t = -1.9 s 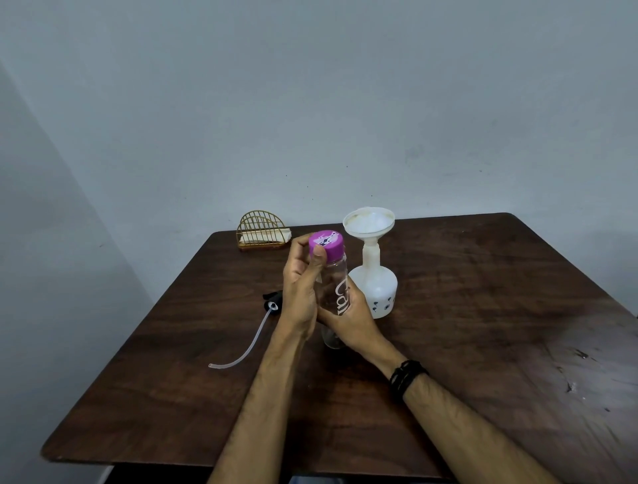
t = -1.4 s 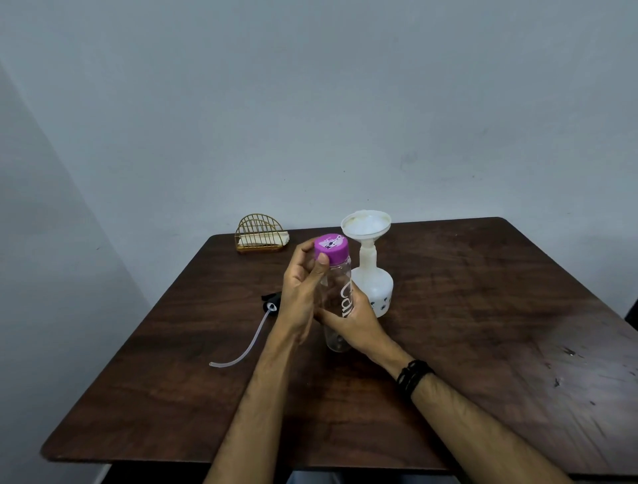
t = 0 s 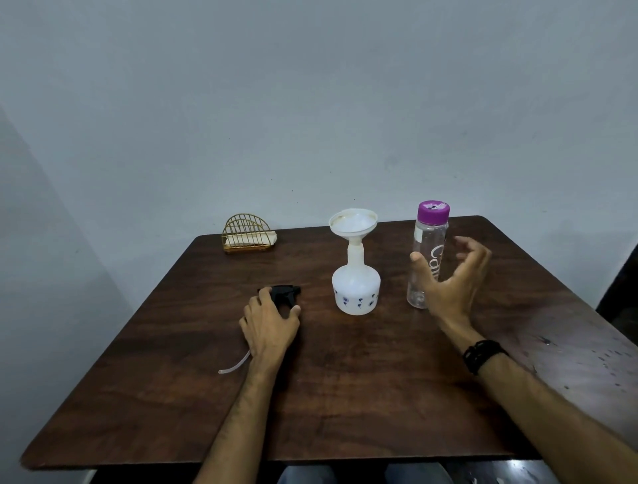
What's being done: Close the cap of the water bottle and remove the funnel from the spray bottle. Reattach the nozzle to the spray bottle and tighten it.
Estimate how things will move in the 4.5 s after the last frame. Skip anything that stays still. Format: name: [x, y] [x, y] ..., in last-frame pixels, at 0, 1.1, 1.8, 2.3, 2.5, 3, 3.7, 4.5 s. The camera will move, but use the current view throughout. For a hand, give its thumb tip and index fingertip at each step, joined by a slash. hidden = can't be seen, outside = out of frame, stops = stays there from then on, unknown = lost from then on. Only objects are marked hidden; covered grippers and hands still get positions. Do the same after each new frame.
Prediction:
white funnel: [353, 225] [361, 218] [416, 334] [421, 328] stops
white spray bottle: [356, 286] [356, 286] [356, 286] [356, 286] [356, 286] [356, 286] [355, 290] [342, 296]
black spray nozzle with tube: [283, 295] [297, 301] [309, 239] [310, 120] [325, 97] [338, 108] [368, 207] [364, 221]
left hand: [298, 305]/[268, 289] [287, 304]/[280, 293] [284, 249]/[276, 241] [311, 159]/[303, 148] [317, 146]/[312, 136] [325, 155]/[320, 146] [352, 240]/[349, 236] [347, 250]/[341, 245]
right hand: [415, 255]/[453, 243] [367, 228]/[368, 211] [405, 318]/[415, 298] [347, 251]/[351, 227] [357, 227]/[354, 217] [358, 226]/[355, 219] [344, 254]/[346, 245] [338, 262]/[335, 260]

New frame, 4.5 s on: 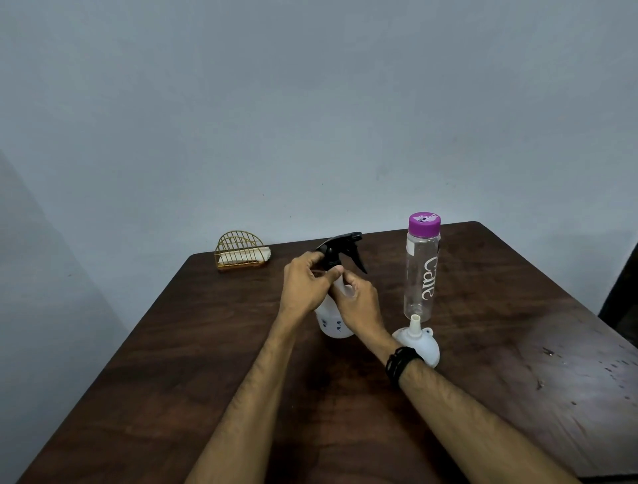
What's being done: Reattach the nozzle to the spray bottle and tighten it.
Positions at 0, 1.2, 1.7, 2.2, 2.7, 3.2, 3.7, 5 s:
black spray nozzle with tube: [339, 248] [339, 256] [331, 258] [332, 260] [333, 259] [331, 258] [329, 258] [338, 269]
left hand: [338, 266]/[333, 260] [340, 265]/[341, 252] [331, 270]/[336, 260] [335, 269]/[333, 260] [338, 268]/[333, 259] [339, 269]/[342, 266] [341, 270]/[338, 265] [371, 317]/[363, 328]
right hand: [329, 278]/[327, 276] [330, 284]/[332, 288] [328, 277]/[328, 287] [327, 280]/[328, 282] [328, 288]/[332, 278] [332, 282]/[330, 282] [333, 284]/[334, 293] [403, 334]/[414, 324]

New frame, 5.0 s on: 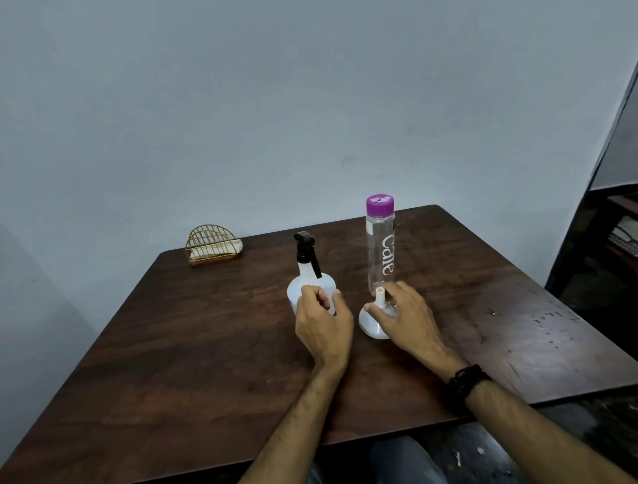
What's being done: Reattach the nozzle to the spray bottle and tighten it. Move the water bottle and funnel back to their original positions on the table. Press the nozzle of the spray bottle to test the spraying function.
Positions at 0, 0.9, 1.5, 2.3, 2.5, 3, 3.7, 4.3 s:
clear water bottle: [381, 250] [382, 225] [388, 196] stops
purple bottle cap: [380, 206] [375, 187] [388, 163] stops
white funnel: [377, 318] [428, 257] [421, 221] stops
white spray bottle: [310, 289] [310, 289] [310, 289] [310, 289] [310, 289] [310, 289] [340, 300] [403, 324]
black spray nozzle with tube: [306, 250] [306, 250] [306, 250] [306, 250] [306, 250] [306, 250] [305, 244] [335, 283]
left hand: [337, 294]/[329, 303] [401, 255]/[376, 249] [399, 226]/[377, 219] [412, 270]/[382, 258] [394, 298]/[378, 276] [333, 321]/[326, 318] [360, 308]/[325, 286] [410, 318]/[406, 319]
right hand: [367, 307]/[377, 298] [426, 248]/[428, 241] [419, 215]/[425, 215] [400, 232]/[402, 243] [371, 259]/[371, 259] [307, 275]/[297, 263] [306, 276]/[307, 251] [328, 303]/[333, 308]

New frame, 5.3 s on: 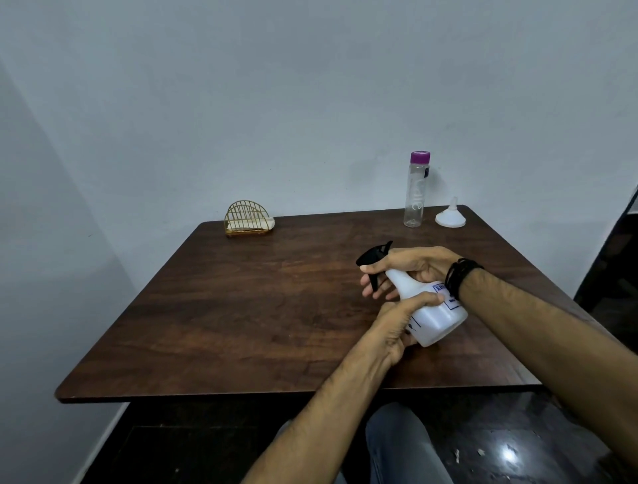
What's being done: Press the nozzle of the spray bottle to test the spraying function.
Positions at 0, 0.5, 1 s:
white spray bottle: [431, 309] [428, 309] [391, 273]
black spray nozzle with tube: [374, 257] [377, 256] [380, 197]
left hand: [447, 302]/[436, 304] [447, 303]/[435, 304] [425, 281]/[380, 260]
right hand: [361, 270]/[364, 285] [361, 270]/[376, 279] [372, 194]/[360, 207]

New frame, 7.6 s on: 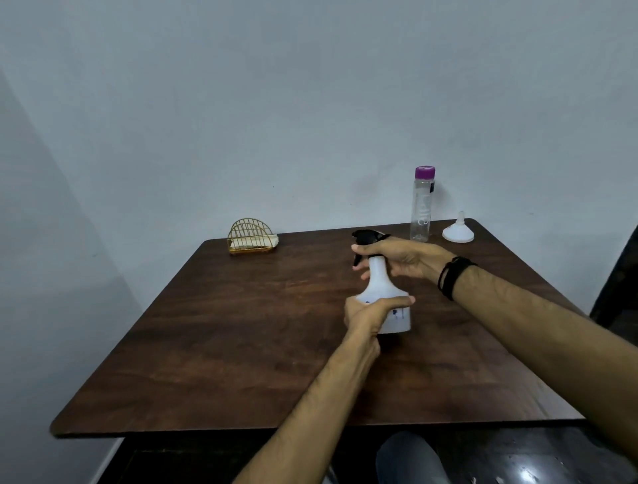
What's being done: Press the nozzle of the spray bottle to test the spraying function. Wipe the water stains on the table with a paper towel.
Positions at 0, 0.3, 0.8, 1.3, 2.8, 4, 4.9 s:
white spray bottle: [384, 301] [389, 289] [358, 254] [362, 229] stops
black spray nozzle with tube: [367, 239] [371, 225] [345, 210] [352, 192] stops
white paper towel: hidden hidden hidden hidden [268, 236] [276, 219] [306, 272]
left hand: [417, 301]/[388, 303] [411, 293]/[387, 287] [381, 262]/[341, 249] [380, 234]/[345, 226] [279, 258]/[265, 251] [279, 258]/[265, 252] [304, 268]/[305, 270]
right hand: [350, 250]/[352, 258] [359, 224]/[356, 243] [374, 228]/[375, 241] [369, 259]/[375, 249] [273, 228]/[273, 231] [283, 205]/[281, 214] [300, 242]/[303, 263]

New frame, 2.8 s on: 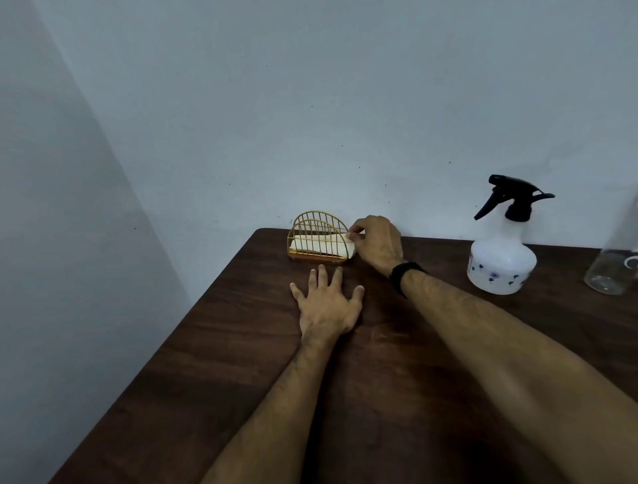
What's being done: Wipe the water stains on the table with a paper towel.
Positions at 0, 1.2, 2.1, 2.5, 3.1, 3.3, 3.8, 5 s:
white paper towel: [344, 242] [362, 222] [423, 345] [439, 363] [483, 383] [491, 400] [438, 373] [417, 426]
left hand: [360, 283]/[337, 264] [361, 283]/[337, 265] [419, 336]/[421, 341] [416, 341]/[420, 348] [390, 363]/[392, 356] [386, 367]/[385, 342] [355, 356]/[335, 324] [353, 356]/[334, 324]
right hand: [352, 231]/[352, 234] [378, 201]/[372, 215] [426, 297]/[417, 323] [454, 339]/[447, 334] [514, 372]/[527, 346] [483, 393]/[479, 344] [428, 418]/[418, 363] [410, 427]/[407, 417]

